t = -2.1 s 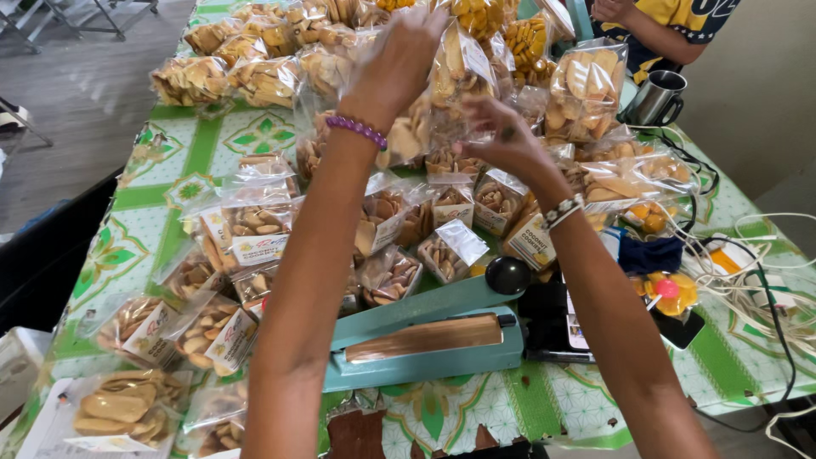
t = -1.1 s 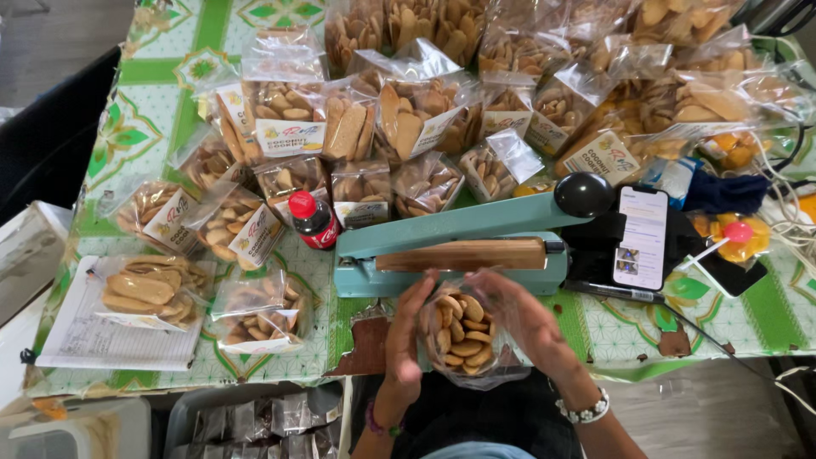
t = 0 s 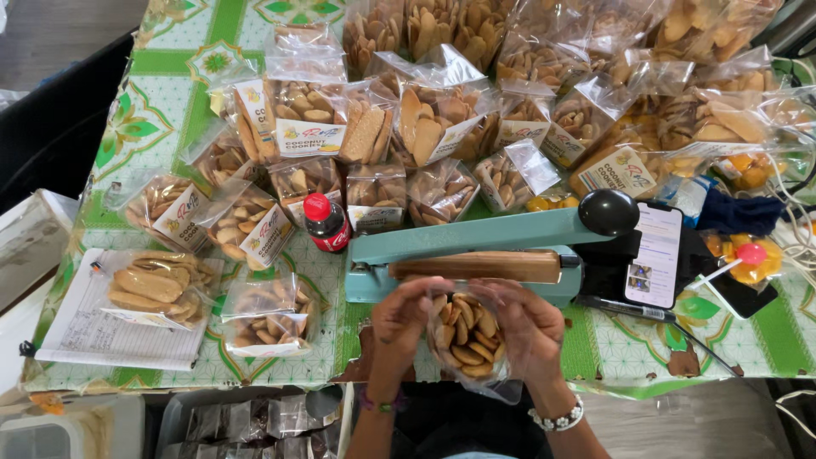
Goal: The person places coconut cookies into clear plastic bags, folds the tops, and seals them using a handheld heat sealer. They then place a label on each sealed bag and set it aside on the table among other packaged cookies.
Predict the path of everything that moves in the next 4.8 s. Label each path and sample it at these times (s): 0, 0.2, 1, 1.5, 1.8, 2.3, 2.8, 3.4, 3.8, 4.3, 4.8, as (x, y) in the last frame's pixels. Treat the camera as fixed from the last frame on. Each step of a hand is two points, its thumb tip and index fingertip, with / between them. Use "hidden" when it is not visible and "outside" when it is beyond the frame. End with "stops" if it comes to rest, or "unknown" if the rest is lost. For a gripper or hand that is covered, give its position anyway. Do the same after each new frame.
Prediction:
clear bag of coconut cookies: (467, 335) (468, 341) (461, 321) (469, 321) (471, 320) (460, 324) (454, 325) (460, 319) (455, 327) (460, 334) (462, 331)
left hand: (433, 299)/(441, 283) (444, 306)/(448, 300) (437, 288)/(430, 274) (465, 341)/(455, 303) (457, 328)/(456, 303) (500, 328)/(482, 325) (417, 402)/(392, 341) (454, 339)/(448, 322) (456, 352)/(446, 326) (440, 331)/(436, 320) (432, 295)/(435, 289)
right hand: (516, 306)/(497, 291) (505, 303)/(496, 292) (512, 283)/(517, 268) (484, 333)/(492, 312) (497, 332)/(496, 323) (502, 339)/(499, 323) (491, 366)/(491, 341) (495, 347)/(491, 329) (490, 349)/(484, 335) (494, 327)/(494, 313) (499, 302)/(494, 294)

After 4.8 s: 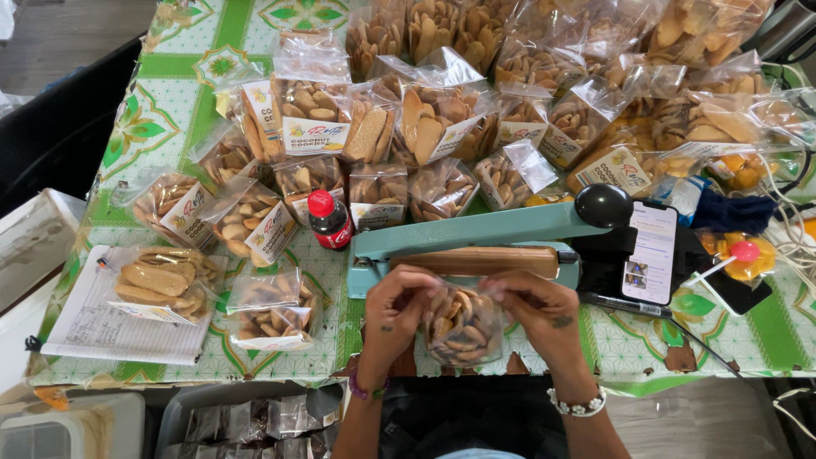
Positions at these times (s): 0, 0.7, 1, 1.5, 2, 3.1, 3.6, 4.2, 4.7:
clear bag of coconut cookies: (463, 324) (464, 318) (460, 320) (463, 323) (463, 327) (478, 348) (463, 332) stops
left hand: (433, 289)/(436, 283) (443, 320)/(443, 311) (449, 328)/(448, 309) (447, 319)/(437, 314) (447, 319)/(437, 316) (452, 364)/(421, 349) (473, 352)/(456, 309) (477, 334)/(470, 320) (453, 335)/(419, 283)
right hand: (499, 297)/(494, 289) (490, 313)/(496, 308) (484, 326)/(485, 311) (479, 321)/(489, 313) (482, 320)/(492, 314) (524, 354)/(563, 331) (502, 320)/(516, 290) (495, 333)/(480, 314) (500, 324)/(519, 272)

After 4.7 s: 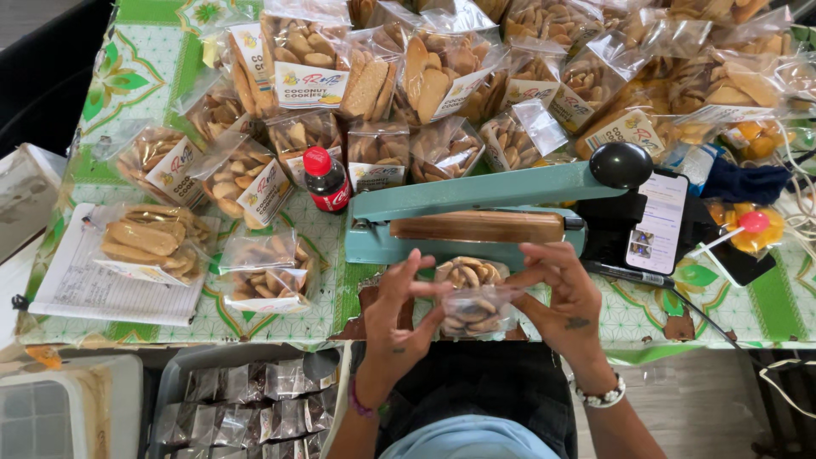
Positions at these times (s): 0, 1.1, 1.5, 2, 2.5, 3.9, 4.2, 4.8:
clear bag of coconut cookies: (471, 297) (462, 300) (456, 295) (459, 297) (460, 295) (496, 332) (549, 326) (502, 278)
left hand: (455, 304)/(421, 250) (448, 298)/(454, 279) (458, 302)/(455, 279) (456, 294)/(432, 237) (455, 298)/(421, 239) (443, 343)/(461, 255) (498, 291)/(562, 301) (444, 250)/(509, 255)
right hand: (503, 294)/(525, 240) (492, 299)/(480, 266) (489, 294)/(485, 253) (485, 296)/(490, 240) (478, 297)/(475, 277) (524, 345)/(527, 325) (562, 272)/(563, 267) (498, 218)/(502, 184)

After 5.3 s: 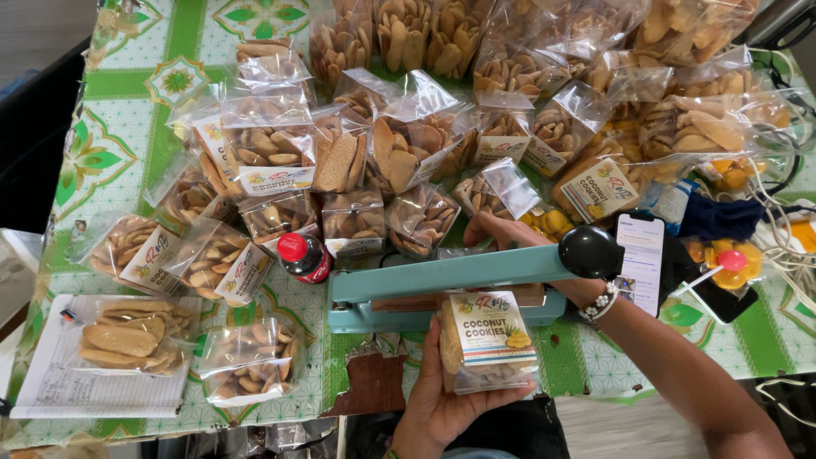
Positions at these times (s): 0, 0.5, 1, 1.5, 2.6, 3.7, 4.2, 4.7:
right hand: (479, 256)/(473, 241) (478, 264)/(456, 238) (512, 184)/(448, 216) (515, 273)/(498, 232) (514, 285)/(503, 257) stops

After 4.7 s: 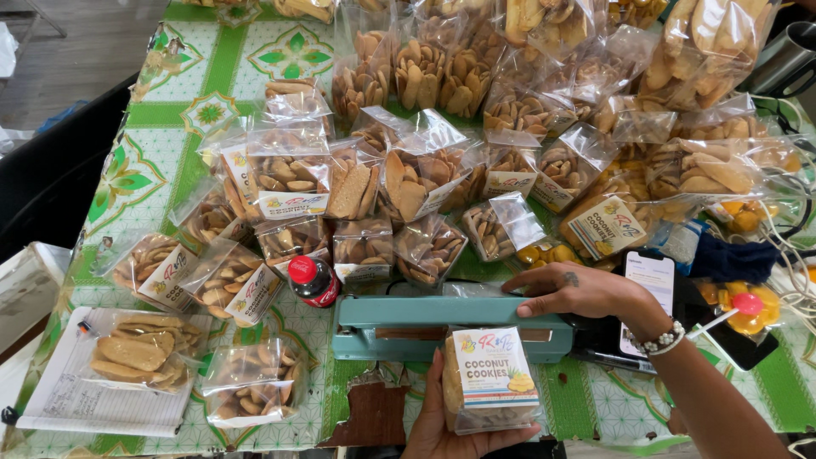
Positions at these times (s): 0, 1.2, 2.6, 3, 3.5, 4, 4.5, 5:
clear bag of coconut cookies: (491, 379) (487, 364) (442, 406) (442, 413) (543, 165) (519, 169) (519, 178) (519, 178)
clear bag of coconut cookies: (516, 107) (516, 107) (516, 107) (516, 107) (516, 107) (516, 107) (537, 9) (493, 335)
left hand: (431, 353)/(497, 347) (431, 348)/(493, 345) (422, 430)/(401, 426) (437, 442)/(424, 425) (532, 125)/(513, 131) (520, 149)/(512, 143) (579, 98)/outside outside/(400, 265)
right hand: (518, 314)/(508, 287) (515, 309)/(510, 285) (471, 412)/(486, 401) (468, 415)/(469, 408) (570, 123)/(570, 125) (533, 96)/(530, 90) outside (629, 400)/(543, 233)

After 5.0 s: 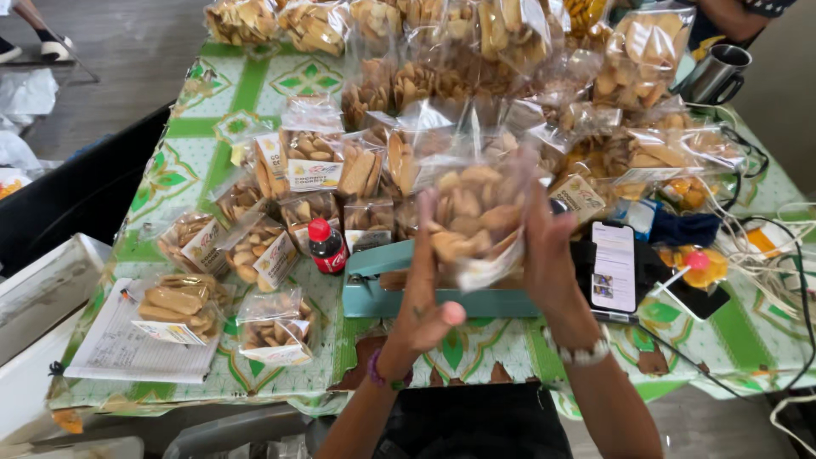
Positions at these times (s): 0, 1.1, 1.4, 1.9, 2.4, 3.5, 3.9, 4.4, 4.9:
clear bag of coconut cookies: (477, 219) (452, 313) (451, 312) (455, 327) (460, 334) (447, 314) (451, 319) (450, 310) (445, 311)
left hand: (438, 299)/(408, 194) (427, 283)/(426, 252) (389, 271)/(395, 257) (419, 300)/(433, 285) (433, 305)/(435, 300) (432, 337)/(426, 310) (443, 336)/(436, 329) (448, 326)/(432, 314) (446, 324)/(436, 320)
right hand: (563, 229)/(512, 160) (485, 271)/(489, 243) (548, 263)/(531, 254) (498, 306)/(475, 290) (496, 306)/(493, 298) (480, 325)/(475, 298) (474, 327)/(478, 316) (472, 327)/(476, 315) (460, 338)/(463, 318)

